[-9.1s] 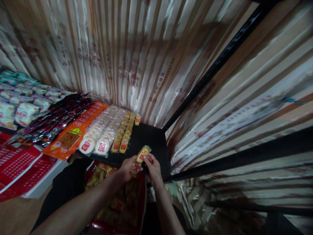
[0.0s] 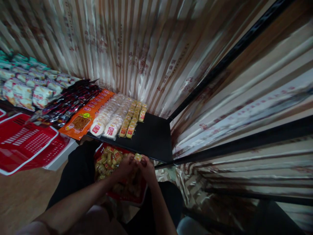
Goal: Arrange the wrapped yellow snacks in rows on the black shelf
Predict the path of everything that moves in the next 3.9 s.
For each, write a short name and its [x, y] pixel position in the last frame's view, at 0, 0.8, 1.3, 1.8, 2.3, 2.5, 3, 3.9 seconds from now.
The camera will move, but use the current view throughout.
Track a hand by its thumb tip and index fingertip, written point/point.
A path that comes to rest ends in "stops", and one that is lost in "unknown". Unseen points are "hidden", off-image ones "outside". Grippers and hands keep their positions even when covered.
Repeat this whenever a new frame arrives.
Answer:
yellow wrapped snack: [138, 157] [143, 133] [144, 121] [143, 117] stops
left hand: [135, 160]/[136, 159] [141, 140]/[141, 133] [145, 130]/[143, 126] [144, 126]/[143, 122] [145, 128]/[144, 124] [144, 136]/[145, 132] [127, 173]/[130, 167] [123, 166]/[126, 158]
right hand: [138, 162]/[138, 156] [144, 136]/[144, 133] [145, 124]/[144, 123] [143, 120]/[144, 118] unknown

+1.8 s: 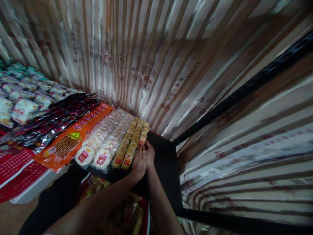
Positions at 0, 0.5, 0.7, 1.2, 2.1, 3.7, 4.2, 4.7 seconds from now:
yellow wrapped snack: hidden hidden hidden hidden [117, 207] [142, 148] [141, 143] [141, 143]
left hand: [144, 152]/[142, 146] [144, 156]/[143, 149] [143, 170]/[145, 163] [116, 232]/[121, 217] [111, 214]/[117, 199] [142, 163]/[141, 154] [143, 158]/[141, 150] [143, 160]/[142, 151]

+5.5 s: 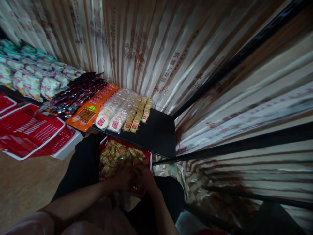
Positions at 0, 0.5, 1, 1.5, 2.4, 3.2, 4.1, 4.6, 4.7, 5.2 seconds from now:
yellow wrapped snack: hidden hidden [139, 150] [145, 140] [145, 122] stops
yellow wrapped snack: hidden hidden hidden hidden hidden hidden hidden [138, 159] [138, 157] [142, 145]
left hand: [134, 183]/[138, 176] [134, 164]/[134, 165] [139, 144]/[137, 147] [140, 140]/[140, 140] [144, 135]/[146, 126] [142, 137]/[146, 129] [130, 168]/[135, 163] unknown
right hand: [137, 171]/[132, 168] [135, 173]/[135, 164] [140, 153]/[139, 149] [149, 138]/[151, 137] [146, 120]/[149, 117] [147, 122]/[150, 120] [137, 161]/[135, 156] [138, 159]/[137, 158] [139, 157]/[138, 157] [144, 146]/[147, 141]

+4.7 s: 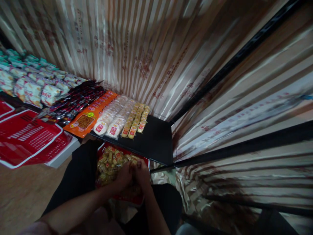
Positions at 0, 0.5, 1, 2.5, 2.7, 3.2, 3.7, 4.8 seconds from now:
yellow wrapped snack: [135, 164] [140, 152] [144, 132] [141, 129] stops
right hand: [137, 164]/[136, 163] [142, 152]/[144, 148] [144, 132]/[147, 130] [154, 124]/[151, 122] [156, 119]/[153, 117] [153, 111]/[149, 109] [152, 109]/[147, 107] [153, 111]/[149, 108]

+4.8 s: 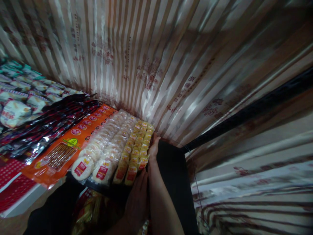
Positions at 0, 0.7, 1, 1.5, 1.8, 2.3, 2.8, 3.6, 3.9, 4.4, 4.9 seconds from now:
yellow wrapped snack: hidden hidden hidden hidden hidden outside outside [133, 222] [141, 199] [141, 176] [138, 176]
left hand: [144, 191]/[148, 174] [144, 204]/[151, 198] outside outside outside/[117, 234] outside outside [136, 228]/[136, 222] [136, 209]/[137, 191] [136, 206]/[143, 190] [131, 206]/[139, 194]
right hand: [159, 137]/[153, 130] [165, 196]/[159, 187] outside outside/[119, 229] outside unknown

